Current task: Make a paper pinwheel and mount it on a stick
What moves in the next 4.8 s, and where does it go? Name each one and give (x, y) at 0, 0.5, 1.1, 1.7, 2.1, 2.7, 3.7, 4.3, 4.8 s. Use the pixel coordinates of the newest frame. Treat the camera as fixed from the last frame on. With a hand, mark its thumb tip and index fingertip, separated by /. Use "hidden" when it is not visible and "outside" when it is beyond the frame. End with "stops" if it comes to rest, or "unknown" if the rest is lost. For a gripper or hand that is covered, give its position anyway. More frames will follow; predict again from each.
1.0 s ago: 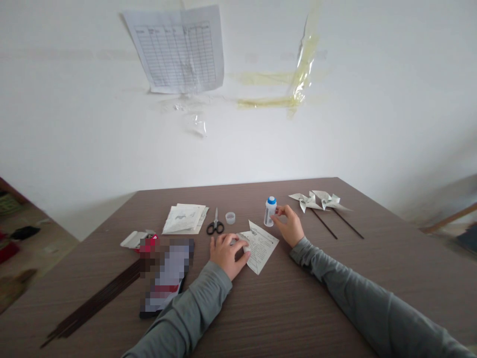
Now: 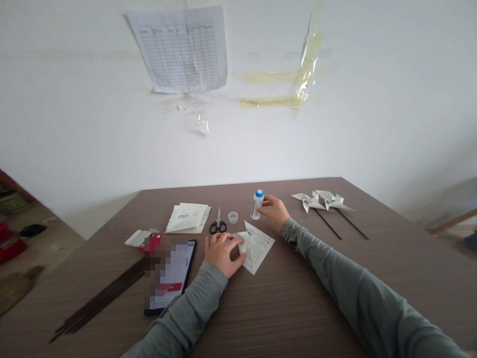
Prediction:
white glue bottle with blue top: (257, 205) (243, 204) stops
left hand: (241, 255)/(243, 243) (239, 256)/(241, 244) (241, 254)/(242, 244) (245, 255)/(246, 246) (245, 255)/(246, 245) (242, 249)/(246, 246) (241, 250)/(249, 240) stops
right hand: (255, 210)/(257, 202) (240, 209)/(240, 201) (256, 224)/(251, 219) (258, 263)/(259, 258) (264, 254)/(255, 255) (261, 246)/(255, 250) stops

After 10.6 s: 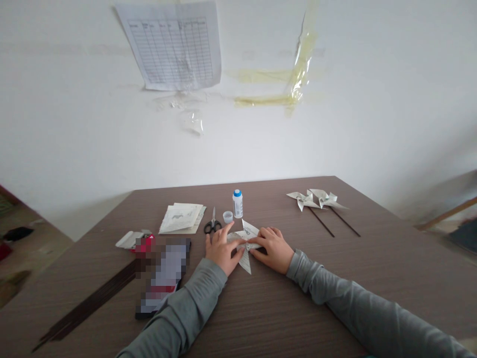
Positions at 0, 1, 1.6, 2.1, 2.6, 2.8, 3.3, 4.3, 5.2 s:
right hand: (251, 250)/(245, 244) (250, 252)/(244, 242) (251, 250)/(244, 244) (253, 248)/(244, 241) (258, 243)/(248, 237) (261, 241)/(250, 233) (268, 255)/(254, 248) (260, 254)/(253, 248) (257, 240)/(255, 236)

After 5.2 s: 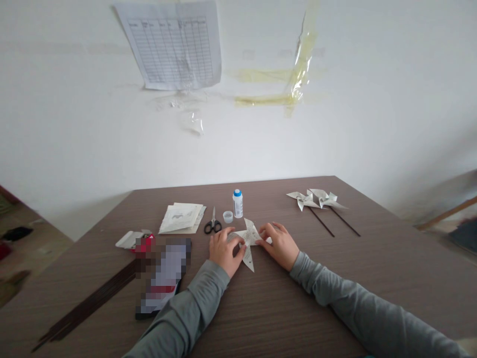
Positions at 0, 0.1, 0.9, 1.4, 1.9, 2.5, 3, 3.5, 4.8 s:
right hand: (257, 240)/(255, 236) (258, 238)/(257, 238) (256, 242)/(253, 246) (257, 242)/(254, 246) (256, 244)/(249, 245) stops

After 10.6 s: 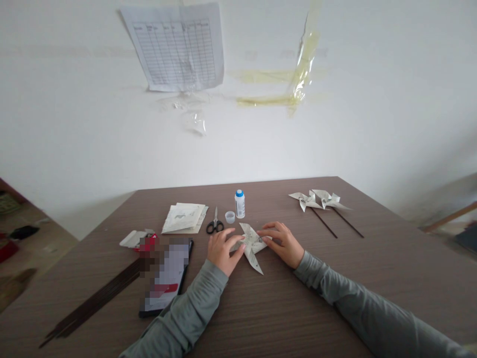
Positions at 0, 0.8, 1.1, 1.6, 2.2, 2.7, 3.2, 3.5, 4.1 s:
small metal pin: hidden hidden hidden hidden hidden hidden hidden (183, 224) (242, 227)
left hand: (239, 244)/(243, 238) (218, 240)/(222, 237) (182, 229)/(186, 229) (145, 233)/(146, 231) (146, 239)/(144, 245) (150, 232)/(150, 239) (155, 228)/(159, 235) (185, 222)/(187, 227) (239, 234)/(243, 238)

